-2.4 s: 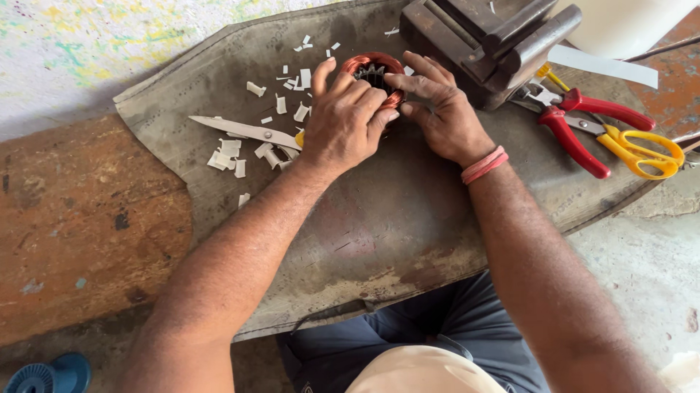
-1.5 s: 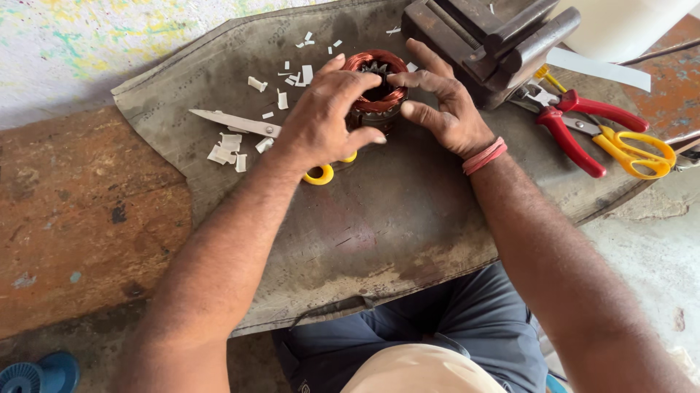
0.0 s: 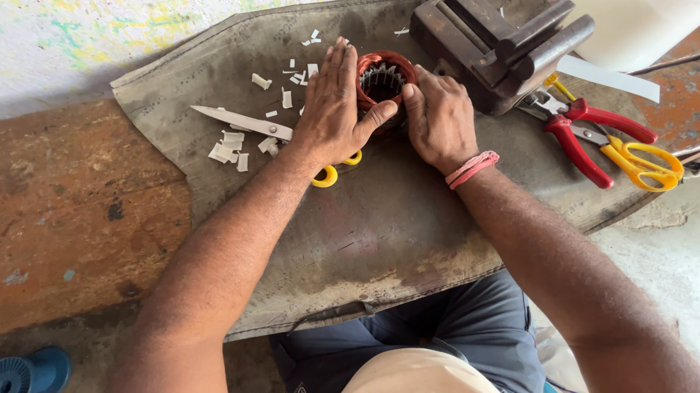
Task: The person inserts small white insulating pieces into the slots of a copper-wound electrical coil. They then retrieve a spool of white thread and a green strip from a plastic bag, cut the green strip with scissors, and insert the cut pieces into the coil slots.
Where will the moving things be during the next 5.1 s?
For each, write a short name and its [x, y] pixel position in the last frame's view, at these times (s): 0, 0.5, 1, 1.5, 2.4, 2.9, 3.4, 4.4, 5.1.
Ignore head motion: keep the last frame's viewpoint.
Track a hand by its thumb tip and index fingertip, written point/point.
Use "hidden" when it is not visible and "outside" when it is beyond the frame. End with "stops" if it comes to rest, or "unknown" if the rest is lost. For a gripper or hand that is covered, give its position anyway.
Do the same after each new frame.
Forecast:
white and blue plastic bag: hidden hidden [561, 369] [604, 376] hidden hidden [133, 91] [236, 103] [229, 83]
left hand: [391, 112]/[346, 50] [396, 121]/[346, 44] [321, 46]/[299, 4] [321, 46]/[321, 38] [306, 43]/[312, 52] outside/[181, 2] outside [241, 110]/[191, 26] [100, 57]/[98, 59]
right hand: [408, 88]/[412, 67] [407, 84]/[417, 62] [548, 270]/[583, 232] [533, 346]/[550, 347] unknown

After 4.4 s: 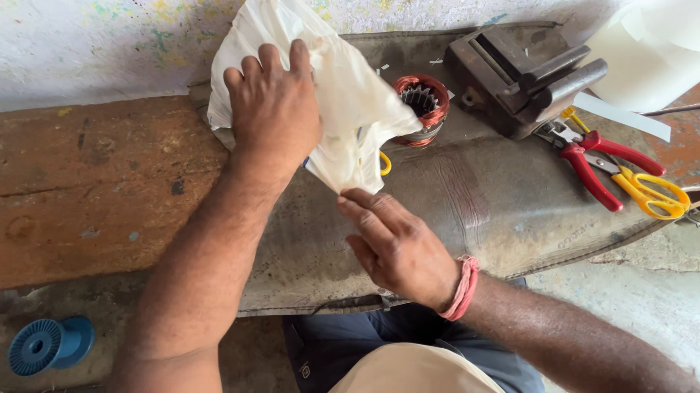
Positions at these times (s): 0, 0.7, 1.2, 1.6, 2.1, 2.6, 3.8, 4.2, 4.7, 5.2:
white and blue plastic bag: [323, 93] [319, 79] [299, 87] [330, 81] [303, 81] [280, 83] [253, 61] [266, 59] [263, 63] [287, 59]
left hand: [310, 109]/[290, 40] [236, 49]/[236, 50] [217, 30]/[223, 28] [302, 107]/[310, 94] [265, 140]/[269, 132] [244, 122]/[239, 45] [232, 115]/[225, 54] [256, 115]/[263, 74] [265, 111]/[242, 50] [276, 109]/[254, 74]
right hand: [352, 243]/[342, 201] [313, 157]/[323, 144] [303, 192]/[302, 152] [333, 158]/[360, 62] [321, 126]/[296, 107] [305, 106]/[290, 89] [268, 69]/[267, 64] [280, 64]/[279, 56] unknown

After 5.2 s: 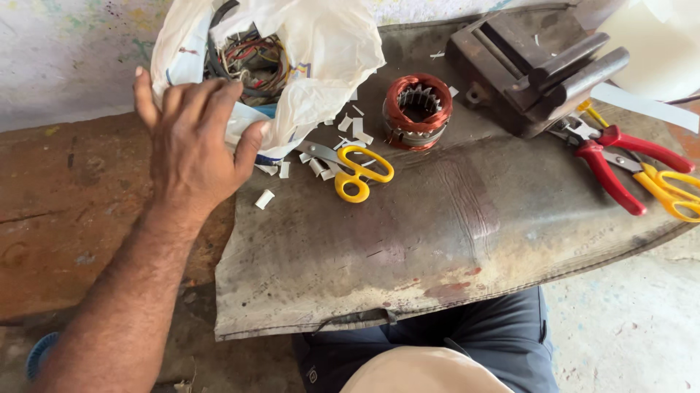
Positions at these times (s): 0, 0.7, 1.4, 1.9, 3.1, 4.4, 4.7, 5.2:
copper-wound stator coil: [417, 111] [417, 111] [417, 111] [417, 111] [417, 111] [417, 111] [420, 118] [411, 69]
white and blue plastic bag: [262, 74] [255, 72] [283, 86] [302, 67] [97, 144] stops
spool of white thread: hidden [463, 92] [472, 126] stops
left hand: [259, 128]/[232, 92] [253, 164]/[249, 141] [294, 179]/[298, 170] [266, 101]/[238, 7] [311, 140]/[332, 108] [317, 107]/[302, 68] [413, 110]/[378, 95] [374, 52]/[365, 57]
right hand: outside [460, 98]/[467, 63] [420, 189]/[419, 163] [418, 188]/[418, 166] [424, 178]/[429, 168] [422, 174]/[427, 167] [424, 178]/[428, 169] [353, 195]/[382, 135]

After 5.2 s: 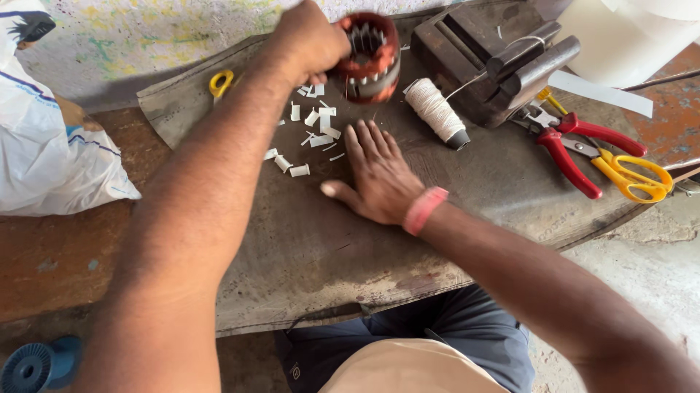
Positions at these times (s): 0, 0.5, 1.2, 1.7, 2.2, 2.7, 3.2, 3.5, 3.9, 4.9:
copper-wound stator coil: [365, 57] [359, 43] [355, 44] [349, 66] [355, 146] [348, 141] [346, 135] [350, 139] stops
pile of white insulating pieces: [304, 133] [274, 131] [254, 145] [253, 151] [227, 160] stops
left hand: [338, 43]/[330, 48] [329, 29]/[323, 30] [328, 26]/[322, 32] [319, 54]/[304, 60] [336, 130]/[316, 134] [366, 185]/[359, 154] [363, 170]/[358, 162] [361, 169]/[357, 167] [353, 161]/[323, 96] [369, 187]/[327, 103]
right hand: [324, 187]/[351, 126] [265, 140]/[296, 85] [233, 180]/[237, 137] [228, 228]/[239, 164] [404, 156]/[399, 147] [371, 175]/[362, 142] [376, 167]/[364, 147] [380, 169]/[366, 151] [389, 108]/[395, 106] [362, 129]/[395, 128]

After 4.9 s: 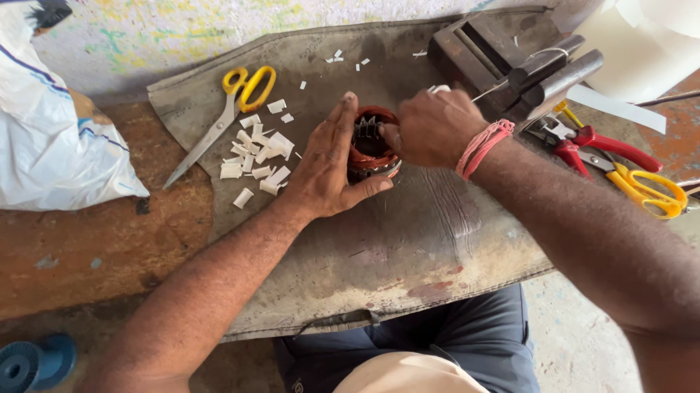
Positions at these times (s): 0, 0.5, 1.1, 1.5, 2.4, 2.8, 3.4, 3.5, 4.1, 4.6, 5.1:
copper-wound stator coil: [373, 144] [372, 151] [371, 142] [368, 131] [379, 124] [388, 136] [386, 137] [383, 137] [387, 139] stops
left hand: [389, 189]/[353, 101] [386, 176]/[350, 108] [329, 132]/[307, 72] [323, 118]/[309, 82] [381, 172]/[361, 114] [390, 188]/[391, 124] [398, 174]/[406, 123] [395, 173]/[394, 134] [394, 165]/[379, 159] [398, 169]/[387, 160] [348, 107]/[353, 96]
right hand: [386, 130]/[418, 131] [384, 140]/[401, 135] [379, 122]/[403, 88] [351, 178]/[337, 117] [418, 108]/[392, 105] [411, 168]/[415, 124] [401, 166]/[394, 140] [400, 164]/[394, 141] [403, 164]/[405, 149] [412, 153]/[400, 141] [403, 116]/[400, 85]

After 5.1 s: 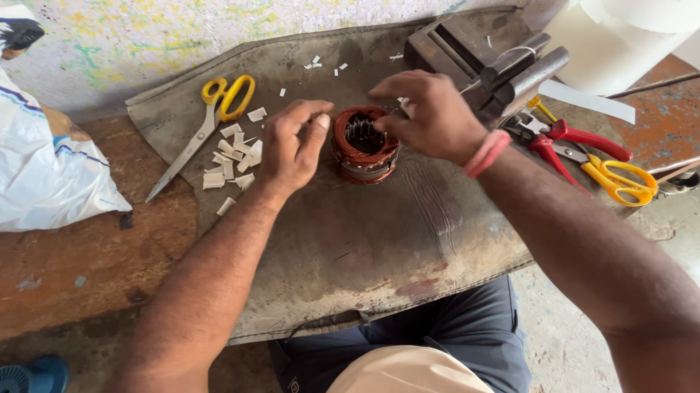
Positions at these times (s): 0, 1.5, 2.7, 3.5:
left hand: [324, 115]/[328, 104] [344, 123]/[339, 115] [332, 126]/[338, 111] [339, 113]/[336, 85]
right hand: [378, 120]/[373, 91] [368, 130]/[351, 104] [329, 154]/[347, 136] [351, 177]/[340, 140]

